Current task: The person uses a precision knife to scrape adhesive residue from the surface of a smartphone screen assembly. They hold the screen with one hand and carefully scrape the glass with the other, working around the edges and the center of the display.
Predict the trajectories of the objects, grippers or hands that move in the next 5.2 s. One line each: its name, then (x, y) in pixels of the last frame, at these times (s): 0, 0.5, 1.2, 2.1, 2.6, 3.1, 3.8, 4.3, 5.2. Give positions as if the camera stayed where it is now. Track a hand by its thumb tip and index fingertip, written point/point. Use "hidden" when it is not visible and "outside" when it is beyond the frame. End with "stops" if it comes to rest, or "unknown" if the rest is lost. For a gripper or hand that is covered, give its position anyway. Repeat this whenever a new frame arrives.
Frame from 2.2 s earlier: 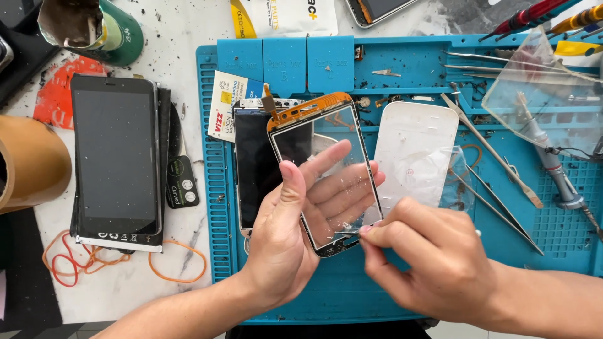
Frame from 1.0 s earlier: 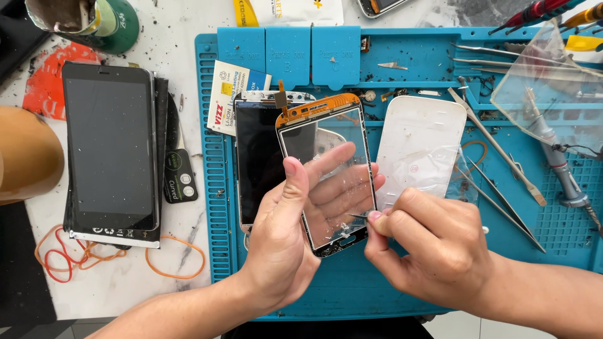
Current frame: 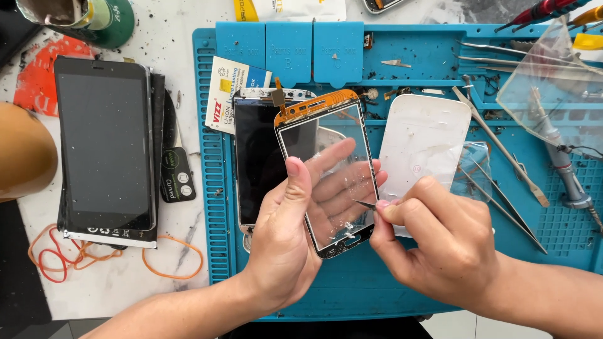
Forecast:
clear phone touchscreen glass with orange top: (328, 174) (330, 174) (335, 178) (339, 185) (344, 189) (346, 192) (343, 184) stops
precision knife with cream handle: (372, 206) (365, 217) (411, 207) (438, 211) (440, 212) (440, 214) (443, 215) (439, 216) (435, 216)
left hand: (291, 162)/(352, 145) (292, 161)/(353, 145) (281, 152)/(360, 142) (273, 156)/(361, 147) (275, 160)/(361, 148) (284, 166)/(364, 151) (368, 261)/(362, 151) (357, 249)/(361, 170) (357, 251)/(359, 179)
right hand: (378, 211)/(390, 219) (373, 218)/(386, 230) (424, 212)/(411, 202) (408, 228)/(418, 192) (412, 230)/(419, 193) (413, 231)/(419, 193) (412, 233)/(423, 194) (410, 237)/(421, 196) (406, 239)/(413, 199)

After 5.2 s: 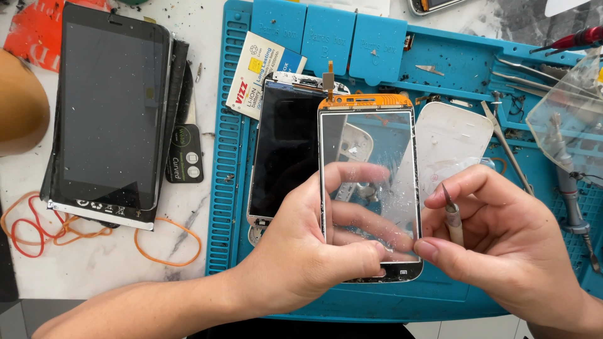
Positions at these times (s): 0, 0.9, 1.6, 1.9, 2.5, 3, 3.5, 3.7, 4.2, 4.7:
clear phone touchscreen glass with orange top: (368, 186) (357, 177) (359, 176) (359, 175) (359, 175) (357, 172) (355, 169) (358, 169) (355, 166) (351, 163)
precision knife with cream handle: (455, 228) (471, 214) (464, 210) (459, 213) (458, 211) (455, 214) (454, 213) (458, 214) (456, 214) (449, 218)
left hand: (386, 256)/(385, 183) (370, 222)/(383, 170) (370, 221)/(386, 173) (368, 221)/(384, 172) (372, 218)/(383, 172) (370, 217)/(382, 170) (372, 214)/(382, 163) (373, 215)/(384, 165) (372, 210)/(383, 162) (371, 207)/(376, 158)
right hand: (422, 248)/(433, 208) (420, 245)/(400, 234) (408, 241)/(386, 228) (406, 241)/(382, 231) (403, 232)/(396, 216) (398, 238)/(408, 234) (399, 232)/(412, 225) (402, 238)/(415, 231) (393, 237)/(410, 229) (388, 231)/(401, 225)

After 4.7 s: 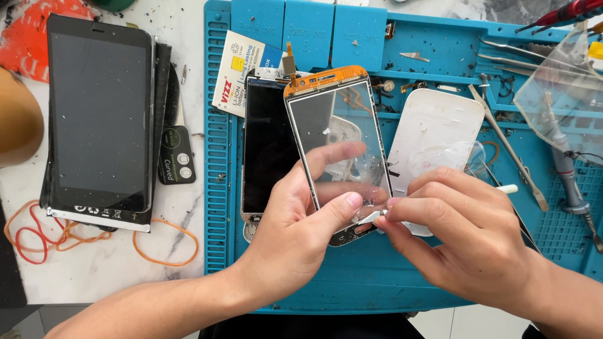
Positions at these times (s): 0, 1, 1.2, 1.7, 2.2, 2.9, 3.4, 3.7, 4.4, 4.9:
clear phone touchscreen glass with orange top: (338, 155) (337, 152) (336, 151) (338, 151) (338, 153) (354, 158) (359, 160) (366, 164) (399, 130) (398, 128)
precision knife with cream handle: (438, 204) (443, 197) (440, 196) (443, 197) (454, 190) (459, 196) (480, 187) (456, 202) (456, 201) (460, 197)
left hand: (360, 197)/(363, 149) (357, 193)/(363, 146) (356, 190)/(360, 144) (359, 190)/(362, 145) (358, 193)/(364, 146) (368, 206)/(381, 156) (366, 195)/(385, 138) (373, 200)/(387, 139) (399, 212)/(367, 124) (376, 190)/(341, 98)
right hand: (378, 221)/(390, 213) (384, 217)/(392, 205) (380, 213)/(390, 204) (380, 212)/(394, 202) (389, 213)/(404, 203) (399, 217)/(412, 209) (439, 179)/(444, 170) (427, 222)/(406, 167) (415, 202)/(402, 181) (412, 199)/(402, 171)

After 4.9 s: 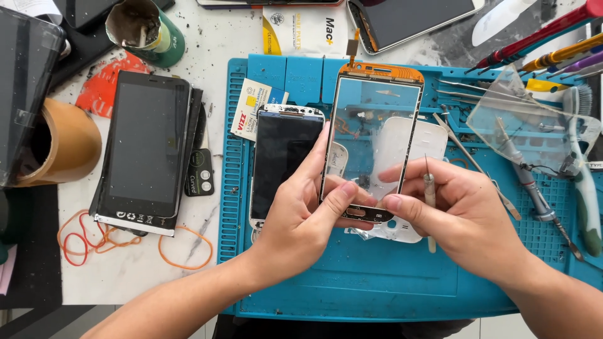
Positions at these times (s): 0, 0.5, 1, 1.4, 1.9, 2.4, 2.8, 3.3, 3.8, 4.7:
clear phone touchscreen glass with orange top: (371, 143) (357, 156) (363, 158) (359, 148) (354, 159) (348, 152) (351, 157) (334, 145) (338, 151) (331, 151)
precision knife with cream handle: (431, 201) (475, 158) (501, 186) stops
left hand: (352, 187)/(327, 123) (352, 210)/(314, 127) (343, 206)/(340, 149) (351, 177)/(352, 171) (354, 188)/(354, 182) (350, 181)/(351, 176) (353, 188)/(353, 182) (347, 180)/(342, 166) (349, 186)/(342, 176) (349, 188)/(341, 173)
right hand: (389, 202)/(381, 180) (486, 174)/(473, 123) (398, 234)/(386, 168) (393, 200)/(374, 158) (363, 206)/(371, 169) (375, 206)/(362, 156) (365, 196)/(371, 171) (382, 184)/(371, 151) (396, 166)/(369, 164) (383, 186)/(371, 152)

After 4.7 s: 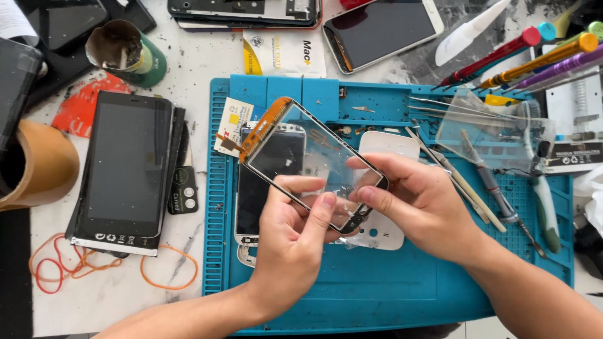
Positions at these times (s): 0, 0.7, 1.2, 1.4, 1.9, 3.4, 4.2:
clear phone touchscreen glass with orange top: (312, 165) (314, 172) (312, 171) (312, 171) (316, 172) (322, 173) (328, 171)
left hand: (330, 199)/(322, 185) (331, 205)/(324, 196) (332, 206)/(328, 199) (332, 206)/(328, 199) (334, 211)/(326, 205) (332, 206)/(326, 199) (336, 206)/(332, 199)
right hand: (362, 196)/(349, 164) (383, 170)/(348, 176) (361, 181)/(356, 186) (368, 180)/(353, 176) (370, 205)/(361, 194) (377, 192)/(359, 206) (377, 185)/(366, 212)

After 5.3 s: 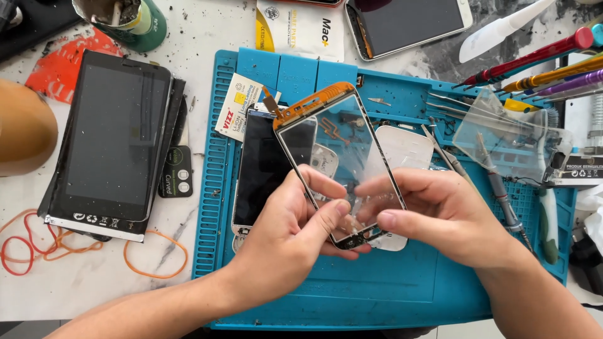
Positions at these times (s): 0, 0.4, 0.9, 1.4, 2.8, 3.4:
clear phone touchscreen glass with orange top: (340, 166) (341, 176) (349, 176) (345, 177) (342, 179) (341, 182)
left hand: (344, 205)/(340, 199) (343, 211)/(343, 220) (344, 203)/(343, 209) (339, 197)/(341, 199) (351, 219)/(349, 211) (350, 219)/(347, 214)
right hand: (383, 219)/(360, 193) (357, 225)/(367, 223) (403, 211)/(371, 209) (398, 216)/(369, 204) (385, 225)/(371, 223) (387, 227)/(373, 226)

